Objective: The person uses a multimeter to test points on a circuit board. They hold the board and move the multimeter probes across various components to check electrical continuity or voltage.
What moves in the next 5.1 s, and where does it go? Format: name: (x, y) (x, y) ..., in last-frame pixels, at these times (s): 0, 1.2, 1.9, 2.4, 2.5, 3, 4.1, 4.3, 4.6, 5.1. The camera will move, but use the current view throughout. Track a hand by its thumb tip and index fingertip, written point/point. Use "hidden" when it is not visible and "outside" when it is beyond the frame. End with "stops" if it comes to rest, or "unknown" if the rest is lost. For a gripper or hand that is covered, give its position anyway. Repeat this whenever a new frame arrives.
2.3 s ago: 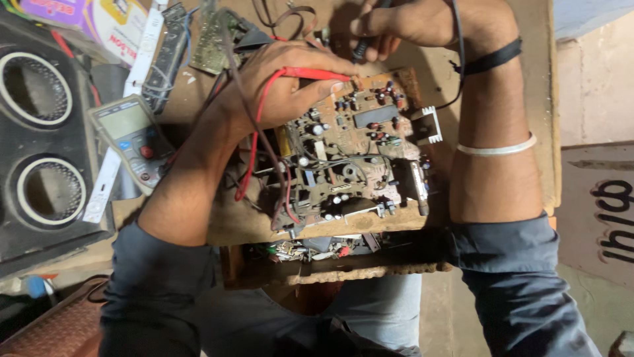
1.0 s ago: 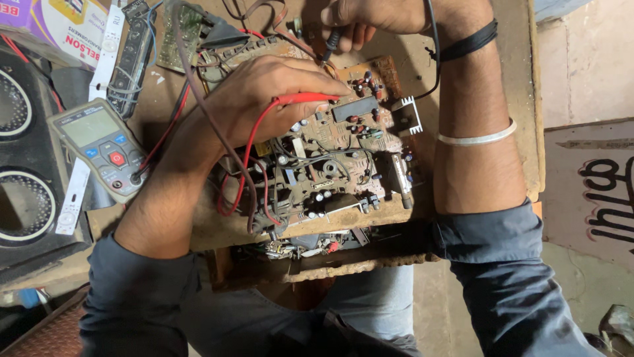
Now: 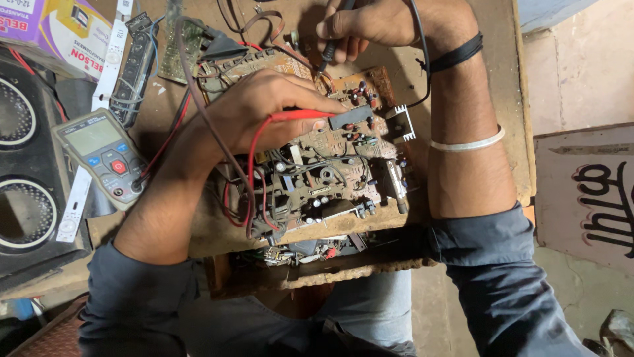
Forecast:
red multimeter probe: (303, 115) (282, 104) (294, 118) (294, 122) (297, 122) stops
black multimeter probe: (337, 32) (328, 47) (328, 48) (328, 48) (330, 47) (335, 21) stops
left hand: (310, 130)/(342, 109) (295, 130)/(307, 126) (313, 147)/(323, 133) (310, 150)/(323, 139) (311, 149)/(326, 139) (310, 141)/(327, 132) (306, 144)/(321, 134) (305, 143)/(321, 135) (307, 144)/(323, 136) (308, 140)/(318, 127)
right hand: (318, 25)/(325, 43) (337, 26)/(331, 36) (330, 30)/(327, 37) (335, 30)/(330, 35) (337, 30)/(329, 37) (319, 26)/(320, 39) (321, 31)/(323, 46) stops

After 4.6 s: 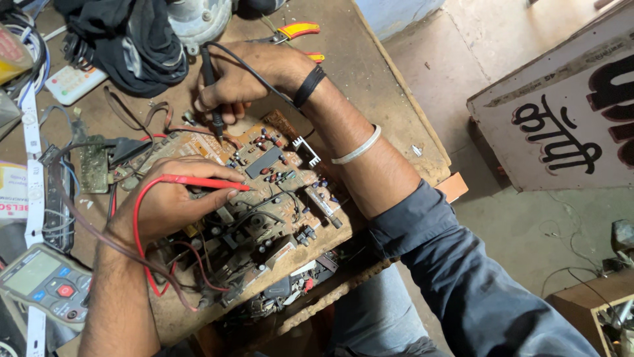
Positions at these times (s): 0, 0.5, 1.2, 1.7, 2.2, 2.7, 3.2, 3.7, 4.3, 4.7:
red multimeter probe: (213, 182) (217, 182) (206, 182) (206, 183) (192, 179) (191, 177) (199, 170) stops
black multimeter probe: (212, 91) (211, 90) (208, 92) (211, 96) (220, 110) stops
left hand: (229, 198)/(241, 186) (231, 194)/(237, 179) (228, 196)/(235, 182) (223, 200)/(232, 181) (214, 198)/(220, 188) (211, 193)/(216, 182) (223, 186)/(221, 177) (224, 185)/(223, 174) stops
right hand: (201, 105)/(211, 115) (197, 106)/(215, 114) (196, 104)/(209, 108) (196, 107)/(215, 114) (211, 99)/(216, 107) (220, 96)/(218, 100) (219, 98)/(216, 104) (218, 99)/(224, 109) (215, 99)/(217, 105) (212, 102)/(217, 111)

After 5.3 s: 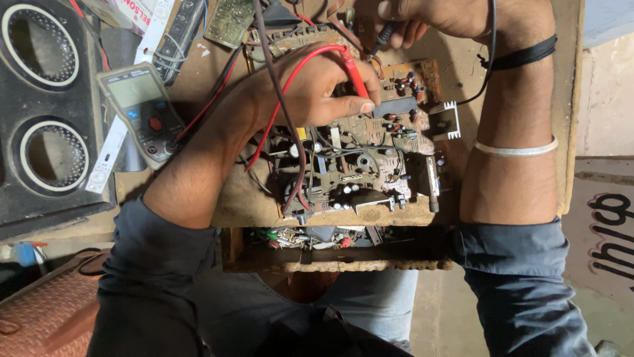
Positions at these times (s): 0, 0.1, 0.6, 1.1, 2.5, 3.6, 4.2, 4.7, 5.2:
red multimeter probe: (357, 80) (357, 81) (357, 87) (356, 86) (357, 78) (360, 44) (359, 52) stops
left hand: (368, 114)/(372, 102) (368, 115)/(373, 103) (368, 117)/(374, 107) (367, 114)/(377, 105) (367, 108)/(371, 98) (371, 88)/(361, 77) (362, 90)/(354, 83) (364, 93)/(347, 88) (367, 91)/(351, 83)

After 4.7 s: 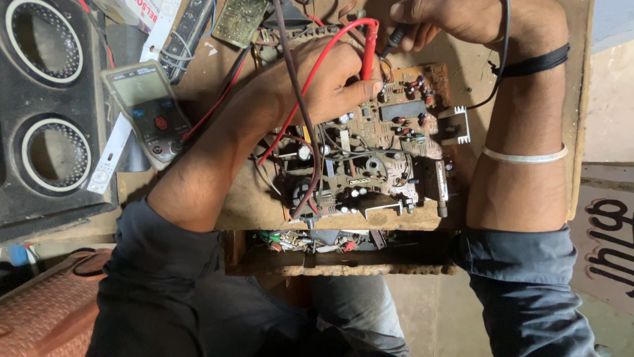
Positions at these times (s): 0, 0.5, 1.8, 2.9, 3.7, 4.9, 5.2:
red multimeter probe: (369, 53) (373, 52) (363, 35) stops
black multimeter probe: (400, 31) (400, 32) (406, 25) (409, 22) (403, 21) (386, 39) (387, 37)
left hand: (373, 94)/(355, 88) (377, 92)/(359, 83) (364, 74)/(350, 69) (364, 72)/(356, 64) (361, 73)/(350, 70) (364, 70)/(355, 62) (364, 70)/(355, 62)
right hand: (406, 16)/(398, 23) (402, 14)/(395, 27) (398, 9)/(396, 24) (396, 11)/(400, 20) (393, 11)/(393, 20) (369, 32)/(374, 39) (370, 32)/(373, 39)

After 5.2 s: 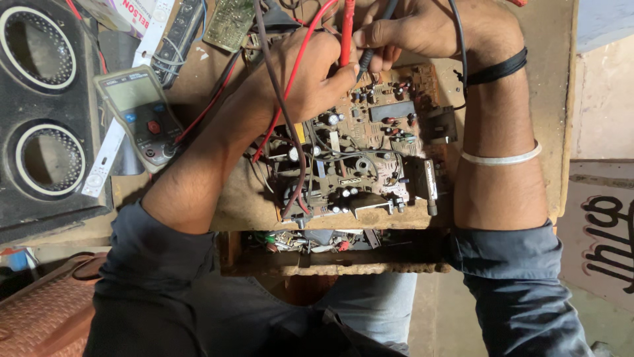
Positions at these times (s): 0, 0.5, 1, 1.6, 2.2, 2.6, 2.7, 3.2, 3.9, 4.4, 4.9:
red multimeter probe: (347, 35) (337, 27) (339, 45) (339, 50) (347, 56) (350, 51) (348, 51) (351, 53) (355, 49) (343, 49) (340, 54)
black multimeter probe: (375, 38) (374, 41) (392, 35) (397, 15) (409, 1) outside outside outside outside outside (390, 2)
left hand: (353, 70)/(344, 63) (350, 57)/(338, 53) (358, 62)/(356, 51) (360, 66)/(364, 58) (371, 69)/(373, 60) (373, 65)/(376, 57) (371, 65)/(375, 56) (373, 67)/(378, 56) (376, 64)/(381, 56) (365, 61)/(370, 53) (357, 66)/(360, 59)
right hand: (358, 33)/(362, 40) (357, 37)/(361, 44) (382, 20)/(382, 34) (376, 18)/(377, 28) (391, 18)/(393, 30) (393, 12)/(396, 26) (389, 14)/(393, 27) (385, 15)/(389, 24) (393, 8)/(393, 24) (383, 9)/(393, 29) (372, 14)/(373, 18)

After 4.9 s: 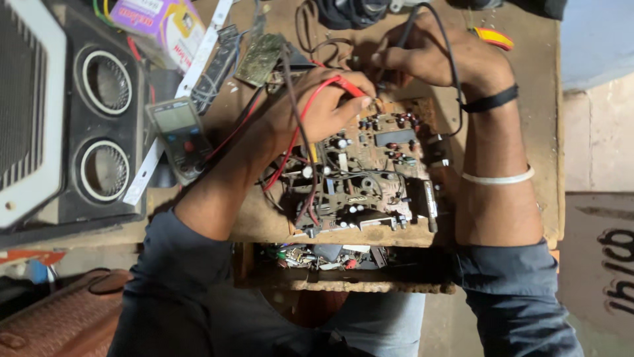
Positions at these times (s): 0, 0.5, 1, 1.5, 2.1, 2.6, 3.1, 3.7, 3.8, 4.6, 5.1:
black multimeter probe: (396, 50) (392, 65) (388, 76) (389, 78) stops
right hand: (382, 59)/(382, 62) (381, 58)/(384, 61) (378, 64)/(383, 72) (384, 69)/(379, 76) (389, 71)/(387, 79) (390, 72)/(388, 80) (390, 72)/(390, 81) (388, 75)/(389, 84) (389, 74)/(390, 83) (388, 69)/(390, 79) (388, 67)/(390, 79)

